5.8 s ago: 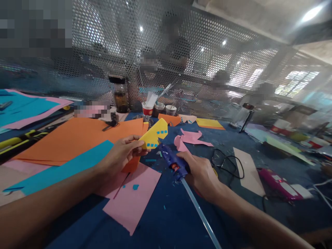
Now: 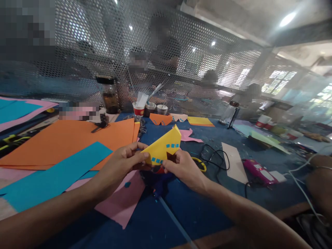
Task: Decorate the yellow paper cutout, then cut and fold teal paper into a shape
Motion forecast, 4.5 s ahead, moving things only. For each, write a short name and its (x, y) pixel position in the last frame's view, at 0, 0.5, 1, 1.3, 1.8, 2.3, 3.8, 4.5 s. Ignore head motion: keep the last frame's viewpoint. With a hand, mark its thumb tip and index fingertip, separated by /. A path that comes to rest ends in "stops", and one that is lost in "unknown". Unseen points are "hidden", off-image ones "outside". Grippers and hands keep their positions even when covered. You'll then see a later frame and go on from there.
left hand: (151, 153)/(149, 151) (151, 153)/(149, 151) (151, 149)/(148, 151) (151, 150)/(149, 152) (150, 149)/(148, 150) (150, 151)/(148, 150) (152, 161)/(153, 159) (155, 162)/(154, 159)
right hand: (163, 164)/(161, 163) (161, 164)/(159, 163) (162, 160)/(162, 162) (159, 164)/(163, 165) (160, 164)/(162, 165) (163, 155)/(163, 157) (161, 160)/(162, 163) (161, 160)/(161, 163)

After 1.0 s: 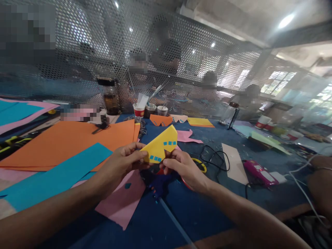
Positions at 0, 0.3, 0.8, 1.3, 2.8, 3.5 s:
left hand: (151, 150)/(149, 152) (151, 151)/(150, 153) (150, 150)/(148, 151) (151, 152)/(148, 151) (152, 162)/(153, 160) (155, 163)/(154, 160)

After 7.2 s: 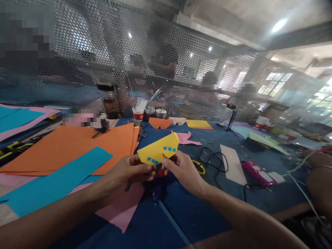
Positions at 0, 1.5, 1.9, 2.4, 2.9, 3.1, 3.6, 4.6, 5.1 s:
yellow paper cutout with teal squares: (159, 149) (158, 147) (158, 147) (158, 148) (157, 147) (156, 147) (155, 149) (157, 144) (160, 130)
right hand: (161, 159)/(161, 161) (173, 144)/(171, 140) (172, 146)/(170, 140) (172, 146)/(169, 140) (172, 146)/(169, 140) (172, 146)/(169, 140) (171, 148)/(167, 143) (173, 144)/(172, 137) (171, 129)/(172, 125)

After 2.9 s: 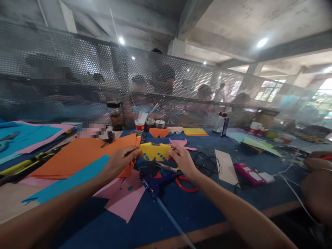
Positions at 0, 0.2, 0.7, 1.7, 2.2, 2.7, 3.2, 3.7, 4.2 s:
yellow paper cutout with teal squares: (155, 151) (154, 152) (153, 154) (155, 150) (158, 139) (163, 135) (173, 133) (175, 133) (177, 133)
left hand: (141, 150)/(140, 156) (141, 150)/(141, 153) (141, 151)/(140, 157) (146, 148)/(143, 149) (151, 136)/(148, 136) (153, 133)/(154, 132) (147, 136)/(145, 135) (144, 137)/(143, 136) (144, 137)/(143, 136)
right hand: (167, 150)/(165, 146) (168, 151)/(165, 146) (167, 152)/(164, 149) (168, 148)/(168, 143) (167, 137)/(169, 133) (171, 134)/(170, 132) (178, 129)/(178, 128) (180, 130)/(181, 129) (180, 131)/(181, 130)

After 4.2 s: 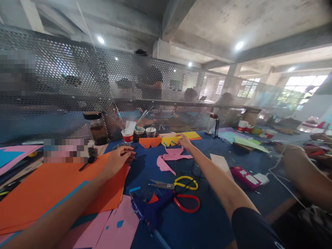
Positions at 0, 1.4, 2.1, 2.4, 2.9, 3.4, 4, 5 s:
right hand: (174, 138)/(175, 136) (179, 149)/(177, 151) (176, 158)/(175, 160) stops

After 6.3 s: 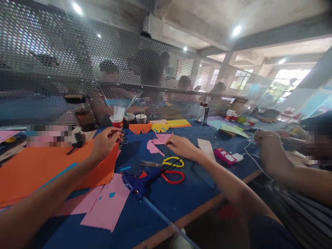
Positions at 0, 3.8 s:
curved pink paper scrap: (158, 142) (166, 135)
left hand: (120, 132)/(121, 131) (83, 164)/(85, 165)
right hand: (169, 145)/(166, 146) (173, 135)/(173, 132)

